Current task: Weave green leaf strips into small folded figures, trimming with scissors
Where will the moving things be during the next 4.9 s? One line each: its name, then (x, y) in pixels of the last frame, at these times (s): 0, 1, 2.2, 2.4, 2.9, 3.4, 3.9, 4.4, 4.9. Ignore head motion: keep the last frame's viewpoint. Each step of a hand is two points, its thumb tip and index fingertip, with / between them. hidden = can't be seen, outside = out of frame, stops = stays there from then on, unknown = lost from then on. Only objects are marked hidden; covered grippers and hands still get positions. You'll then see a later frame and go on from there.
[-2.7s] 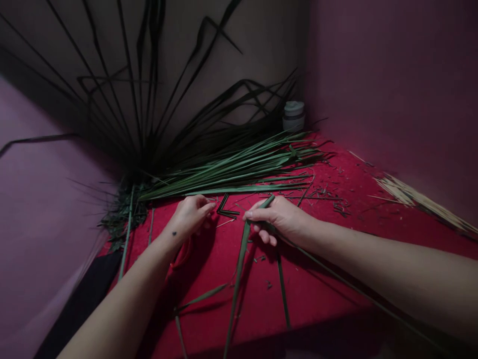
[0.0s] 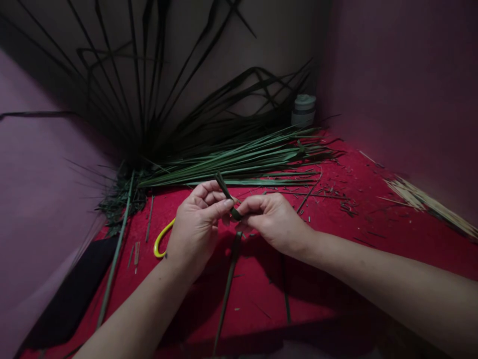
small folded dark green leaf strip: (230, 201) (227, 198) (236, 203) (239, 203) (241, 202) (240, 200) (234, 198) (234, 217) (229, 227)
left hand: (236, 201)/(222, 185) (227, 201)/(229, 198) (240, 201)/(242, 199) (244, 204)/(244, 200) (244, 202)/(247, 205) (246, 203)/(246, 203) (247, 203)/(245, 203) (235, 198)/(233, 207) (242, 206)/(235, 224)
right hand: (242, 222)/(229, 222) (242, 211)/(237, 214) (245, 211)/(243, 213) (247, 211)/(245, 215) (248, 211)/(246, 217) (244, 215)/(244, 221) (248, 212)/(246, 221) (243, 223)/(241, 231) (241, 238)/(245, 248)

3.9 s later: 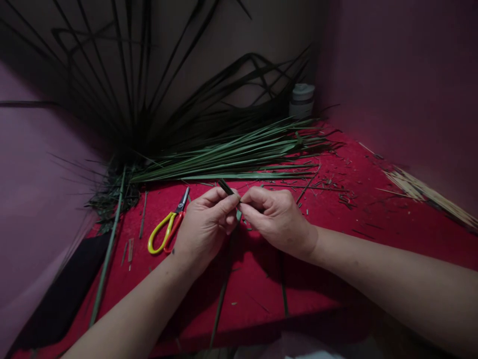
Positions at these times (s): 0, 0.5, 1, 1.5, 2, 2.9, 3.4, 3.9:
woven green leaf figure with long tails: (239, 215) (239, 215) (239, 215) (239, 215) (239, 215) (239, 215) (239, 215) (241, 205)
small folded dark green leaf strip: (229, 190) (228, 210) (223, 221) (233, 188) (225, 189) (225, 187) (225, 189) (220, 207)
left hand: (242, 197)/(240, 197) (229, 191)/(227, 201) (237, 199)/(229, 218) (221, 180)/(232, 194) (230, 192)/(227, 191) (241, 199)/(239, 198) (243, 201)/(241, 198) (225, 207)/(225, 202)
right hand: (244, 206)/(242, 215) (238, 217)/(237, 225) (236, 233)/(241, 242) (240, 201)/(242, 210) (240, 207)/(235, 198) (244, 200)/(244, 216) (244, 200)/(244, 215) (258, 190)/(257, 195)

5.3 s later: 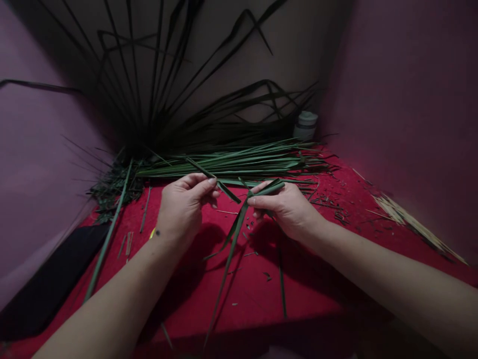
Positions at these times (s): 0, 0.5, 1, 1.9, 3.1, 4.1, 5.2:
woven green leaf figure with long tails: (249, 197) (241, 199) (244, 202) (248, 202) (245, 213) (249, 212) (249, 217)
small folded dark green leaf strip: (220, 185) (225, 184) (231, 190) (227, 196) (230, 225) (244, 224) (252, 196)
left hand: (219, 182)/(215, 182) (233, 188)/(235, 188) (232, 193)/(234, 188) (226, 194)/(227, 196) (234, 214)/(243, 192) (244, 213)/(242, 211) (245, 211)/(244, 205)
right hand: (249, 201)/(253, 194) (239, 199)/(244, 195) (241, 203)/(246, 199) (244, 205)/(249, 202) (241, 219)/(236, 212) (242, 218)/(248, 214) (245, 207)/(245, 210)

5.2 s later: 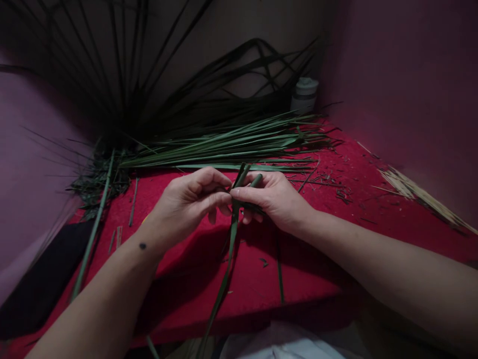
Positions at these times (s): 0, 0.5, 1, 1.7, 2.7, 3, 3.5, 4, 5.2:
left hand: (233, 197)/(232, 190) (234, 196)/(232, 194) (235, 202)/(234, 203) (236, 200)/(235, 201) (239, 203)/(241, 199) (241, 198)/(238, 196) (238, 195)/(236, 195) stops
right hand: (233, 193)/(233, 196) (233, 194)/(234, 201) (232, 194)/(238, 201) (239, 186)/(248, 171) (244, 187)/(248, 176) (244, 188)/(248, 181) (242, 185)/(248, 180) (244, 193)/(239, 198) (243, 192)/(232, 192)

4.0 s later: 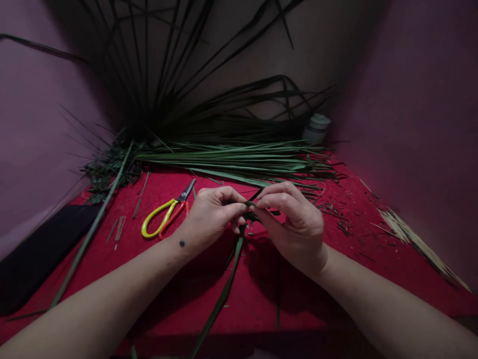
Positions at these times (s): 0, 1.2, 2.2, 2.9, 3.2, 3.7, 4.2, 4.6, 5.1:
woven green leaf figure with long tails: (245, 216) (243, 216) (246, 224) (248, 227) (248, 228) (247, 224) (246, 225) (247, 225) (250, 226)
small folded dark green leaf strip: (253, 199) (253, 199) (258, 202) (260, 204) (262, 203) (262, 204) (260, 199) stops
left hand: (251, 207)/(248, 207) (248, 205)/(248, 206) (254, 214)/(252, 215) stops
right hand: (260, 208)/(258, 212) (258, 206)/(249, 205) (254, 209)/(254, 207) (254, 214)/(261, 213) (252, 212)/(266, 214) (252, 209)/(265, 215) (251, 206)/(265, 199) (253, 207)/(254, 194) (250, 201)/(264, 204)

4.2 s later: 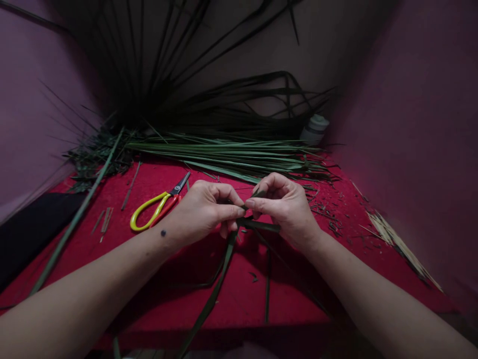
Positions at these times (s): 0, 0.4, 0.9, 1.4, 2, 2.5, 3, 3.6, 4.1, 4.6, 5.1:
woven green leaf figure with long tails: (240, 222) (241, 222) (244, 224) (241, 222) (232, 203) (236, 216) (241, 221) (240, 224) (242, 222) (243, 219) (261, 195)
small folded dark green leaf strip: (255, 197) (257, 196) (258, 198) (256, 199) (236, 179) (249, 195) (249, 198) (246, 199) (251, 197) (251, 196) (273, 179)
left hand: (246, 211)/(244, 212) (247, 212)/(246, 212) (249, 213)/(246, 214) (246, 210)/(244, 211) (236, 192)/(231, 192) (241, 203)/(239, 205) (242, 212)/(237, 208) (245, 211)/(239, 211) (244, 205)/(242, 209) (245, 203)/(241, 207) (240, 204)/(242, 198)
right hand: (247, 204)/(261, 198) (249, 204)/(250, 192) (246, 198)/(260, 202) (245, 205)/(254, 204) (254, 207)/(253, 194) (239, 215)/(235, 214) (234, 213)/(239, 220) (236, 218)/(238, 220) (239, 215)/(241, 218) (240, 212)/(242, 215) (260, 188)/(265, 188)

